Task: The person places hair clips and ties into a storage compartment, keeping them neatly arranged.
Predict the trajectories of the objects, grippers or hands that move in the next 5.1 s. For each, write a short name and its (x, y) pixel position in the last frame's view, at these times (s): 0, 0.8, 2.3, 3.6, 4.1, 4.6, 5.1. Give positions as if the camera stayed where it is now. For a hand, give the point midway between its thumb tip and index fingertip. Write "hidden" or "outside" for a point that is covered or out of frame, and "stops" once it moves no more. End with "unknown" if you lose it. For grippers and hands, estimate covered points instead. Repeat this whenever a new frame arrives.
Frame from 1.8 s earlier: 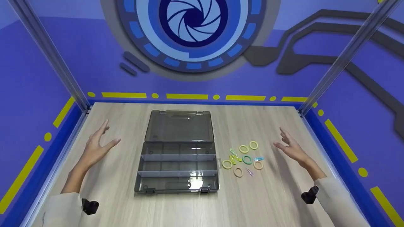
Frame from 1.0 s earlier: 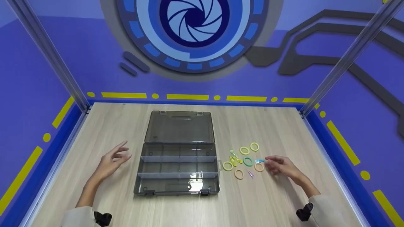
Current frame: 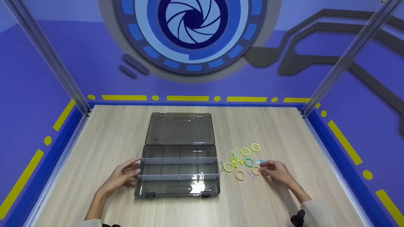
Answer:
peach hair tie: (257, 170) (258, 173) (248, 162) (222, 159) (211, 161) (199, 162) (189, 162)
left hand: (143, 165) (143, 166) (145, 177) stops
right hand: (262, 169) (261, 171) (252, 162) (228, 160) (217, 162) (204, 163) (195, 164)

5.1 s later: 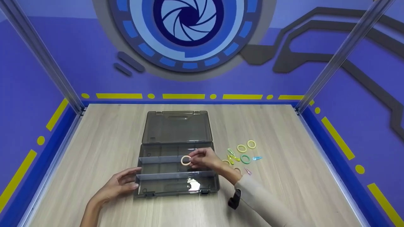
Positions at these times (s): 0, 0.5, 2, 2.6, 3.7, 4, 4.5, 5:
peach hair tie: (186, 160) (173, 162) (154, 170) (150, 172) stops
right hand: (192, 161) (179, 163) (160, 169) (157, 170) (169, 167) (181, 161) (205, 155) (230, 152)

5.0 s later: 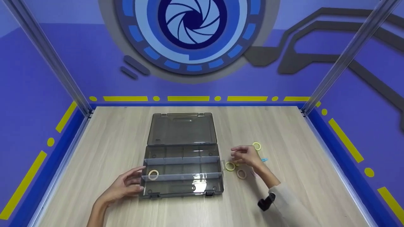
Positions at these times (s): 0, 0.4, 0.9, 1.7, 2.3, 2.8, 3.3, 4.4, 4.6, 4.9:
yellow hair tie: (257, 146) (257, 146) (257, 146) (256, 146) (256, 148) (259, 149) (258, 149) (241, 149) (239, 148) (235, 147)
right hand: (234, 154) (254, 153) (266, 148) (261, 147) (260, 148) (262, 149) (262, 147) (246, 149) (244, 148) (241, 147)

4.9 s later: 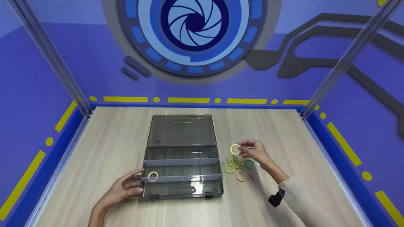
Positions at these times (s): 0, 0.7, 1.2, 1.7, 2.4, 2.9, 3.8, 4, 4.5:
yellow hair tie: (235, 149) (218, 154) (207, 159) (197, 166) (180, 168) (170, 172) (164, 174) stops
right hand: (241, 149) (224, 154) (213, 160) (202, 165) (186, 168) (176, 171) (171, 173) (173, 173) (178, 171)

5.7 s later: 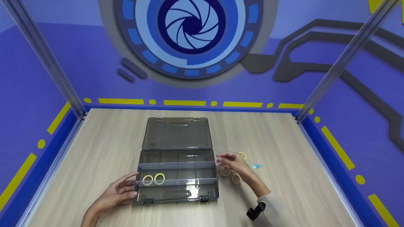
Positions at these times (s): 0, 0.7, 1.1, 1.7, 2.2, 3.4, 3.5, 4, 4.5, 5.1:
yellow hair tie: (242, 156) (242, 156) (242, 156) (242, 155) (242, 156) (244, 157) (243, 157) (238, 160) (233, 161) (225, 164)
right hand: (222, 159) (240, 150) (247, 149) (247, 154) (247, 156) (248, 157) (247, 157) (242, 159) (237, 161) (229, 164)

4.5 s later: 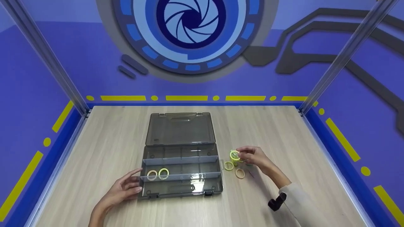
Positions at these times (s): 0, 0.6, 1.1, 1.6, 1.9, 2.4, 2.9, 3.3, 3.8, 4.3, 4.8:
yellow hair tie: (235, 155) (228, 158) (220, 160) (206, 161) (200, 162) (192, 165) (185, 168) (177, 171) (176, 172) stops
right hand: (240, 155) (232, 158) (224, 161) (210, 162) (205, 163) (197, 166) (190, 169) (184, 171) (183, 172) (184, 171) (193, 166)

